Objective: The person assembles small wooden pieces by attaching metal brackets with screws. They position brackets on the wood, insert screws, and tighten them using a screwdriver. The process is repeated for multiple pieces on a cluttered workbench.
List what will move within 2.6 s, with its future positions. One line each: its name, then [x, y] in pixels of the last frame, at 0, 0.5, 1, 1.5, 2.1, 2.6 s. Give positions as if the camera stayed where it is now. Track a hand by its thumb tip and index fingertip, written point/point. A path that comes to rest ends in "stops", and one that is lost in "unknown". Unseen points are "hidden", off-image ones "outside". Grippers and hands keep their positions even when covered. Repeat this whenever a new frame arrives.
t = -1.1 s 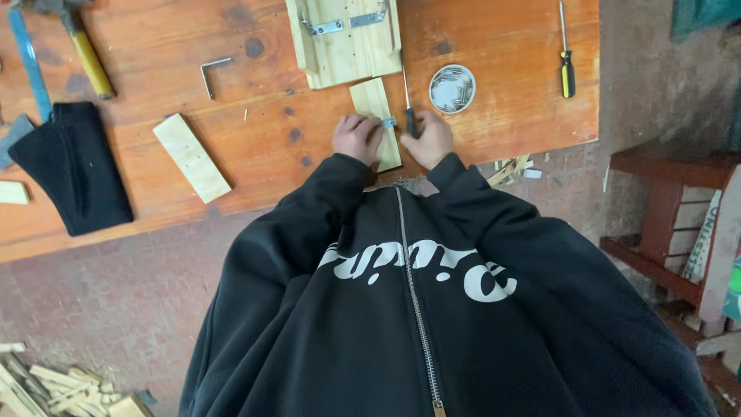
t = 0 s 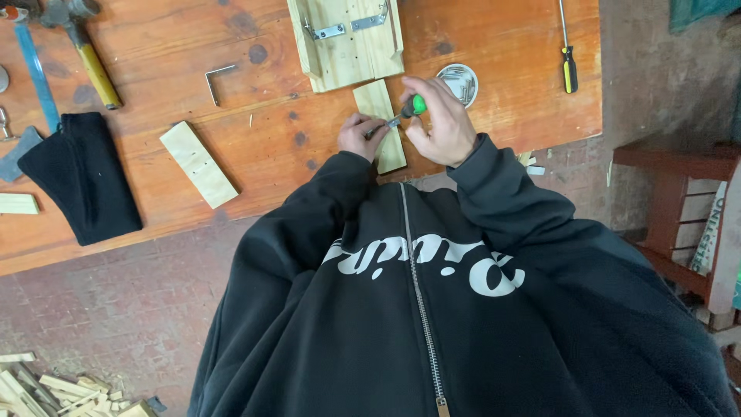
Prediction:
screwdriver with black and green handle: [402, 114] [401, 115] [392, 119] [390, 113] [381, 115] [381, 114]
right hand: [415, 117]/[399, 80] [413, 120]/[396, 86] [399, 123]/[390, 106] [382, 120]/[384, 101] [381, 118]/[369, 96] [378, 116]/[369, 91]

